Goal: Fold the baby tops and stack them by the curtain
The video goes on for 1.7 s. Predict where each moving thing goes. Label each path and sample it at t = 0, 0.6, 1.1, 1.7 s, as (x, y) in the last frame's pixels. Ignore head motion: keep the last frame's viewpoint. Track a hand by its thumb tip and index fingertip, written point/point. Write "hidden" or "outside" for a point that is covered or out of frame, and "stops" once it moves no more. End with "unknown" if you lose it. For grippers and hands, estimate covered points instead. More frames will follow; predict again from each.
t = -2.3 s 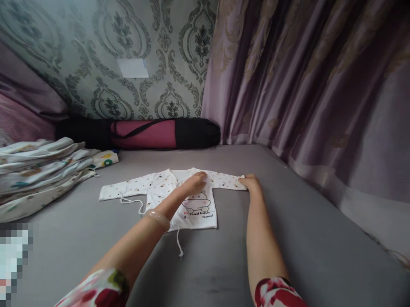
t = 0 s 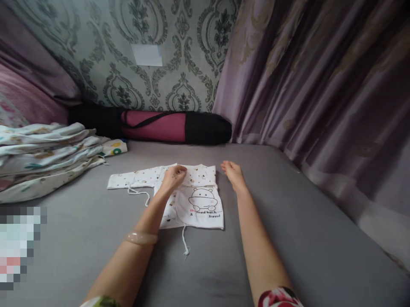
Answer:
right hand: (227, 162)/(221, 162) (204, 176)/(210, 169) (205, 176)/(211, 169) (212, 163)/(213, 161)

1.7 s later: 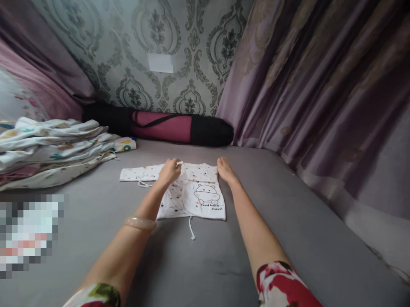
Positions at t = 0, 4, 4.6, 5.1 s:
right hand: (216, 162)/(216, 161) (190, 174)/(188, 177) (162, 174)/(166, 164) (172, 167)/(171, 159)

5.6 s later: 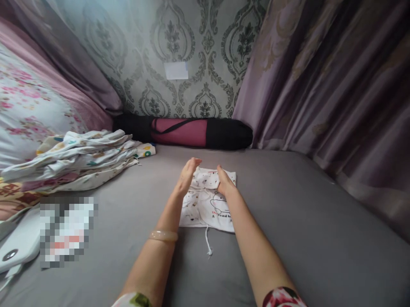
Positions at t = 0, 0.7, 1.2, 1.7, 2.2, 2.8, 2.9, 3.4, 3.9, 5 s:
left hand: (194, 159)/(199, 162) (191, 179)/(191, 171) (191, 177)/(192, 169) (198, 179)/(194, 172) (198, 178)/(198, 170) (200, 177)/(195, 169) (199, 178)/(193, 171) (199, 176)/(193, 169) (198, 175)/(192, 168) (203, 177)/(200, 169)

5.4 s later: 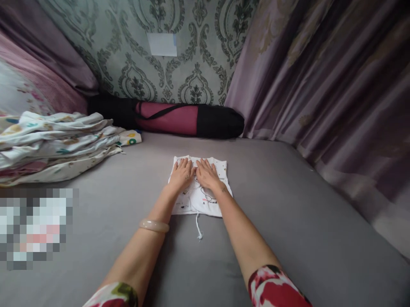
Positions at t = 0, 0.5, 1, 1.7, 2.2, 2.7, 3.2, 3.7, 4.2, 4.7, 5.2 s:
white patterned baby top: (199, 185) (199, 185) (199, 188) (198, 185) (198, 185) (199, 186) (199, 186) (199, 185) (197, 205) (196, 215) (196, 214)
left hand: (194, 168)/(191, 161) (191, 201)/(190, 186) (171, 200)/(176, 194) (180, 208)/(182, 189) (179, 215)/(183, 202) (176, 211)/(173, 216) (175, 210)/(175, 209) (162, 208)/(178, 204) (146, 236)/(171, 231) (159, 249)/(188, 239) (160, 246)/(181, 238)
right hand: (197, 169)/(197, 161) (194, 202)/(192, 187) (199, 229)/(200, 228) (209, 199)/(207, 183) (211, 211)/(207, 194) (226, 217)/(220, 217) (235, 208)/(218, 200) (236, 208)/(218, 205) (245, 237)/(221, 230) (235, 250)/(204, 243) (236, 251)/(207, 237)

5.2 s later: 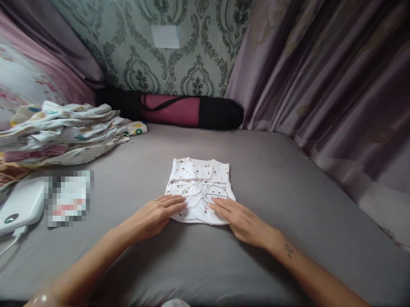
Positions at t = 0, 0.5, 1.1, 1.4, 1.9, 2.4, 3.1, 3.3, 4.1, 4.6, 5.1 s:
white patterned baby top: (200, 190) (200, 180) (201, 171) stops
left hand: (170, 215)/(188, 209) (168, 188)/(174, 185) (174, 162)/(177, 163) (175, 162)/(177, 165) (176, 159)/(175, 163) (176, 159)/(174, 162) (194, 170)/(195, 166) (200, 175)/(199, 166) stops
right hand: (234, 219)/(210, 208) (232, 193)/(221, 189) (228, 169)/(222, 164) (226, 167)/(222, 165) (228, 165)/(228, 162) (227, 164)/(227, 164) (228, 176)/(231, 173) (229, 178)/(229, 172) (201, 174)/(198, 163) stops

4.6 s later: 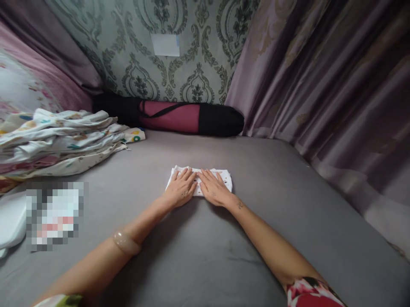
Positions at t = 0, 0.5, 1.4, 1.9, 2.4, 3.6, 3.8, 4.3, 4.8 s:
left hand: (197, 183)/(197, 174) (198, 185)/(198, 175) (185, 182)/(182, 171) (178, 178)/(179, 170) (175, 178)/(178, 170) (167, 171)/(170, 167) (176, 174)/(178, 167) (196, 184)/(197, 174) (189, 180)/(189, 170)
right hand: (201, 184)/(198, 173) (201, 186)/(199, 174) (217, 182)/(219, 171) (200, 183)/(199, 170) (190, 181)/(189, 172) (172, 177)/(175, 165) (193, 180)/(193, 168) (200, 187)/(197, 175) (211, 183)/(211, 172)

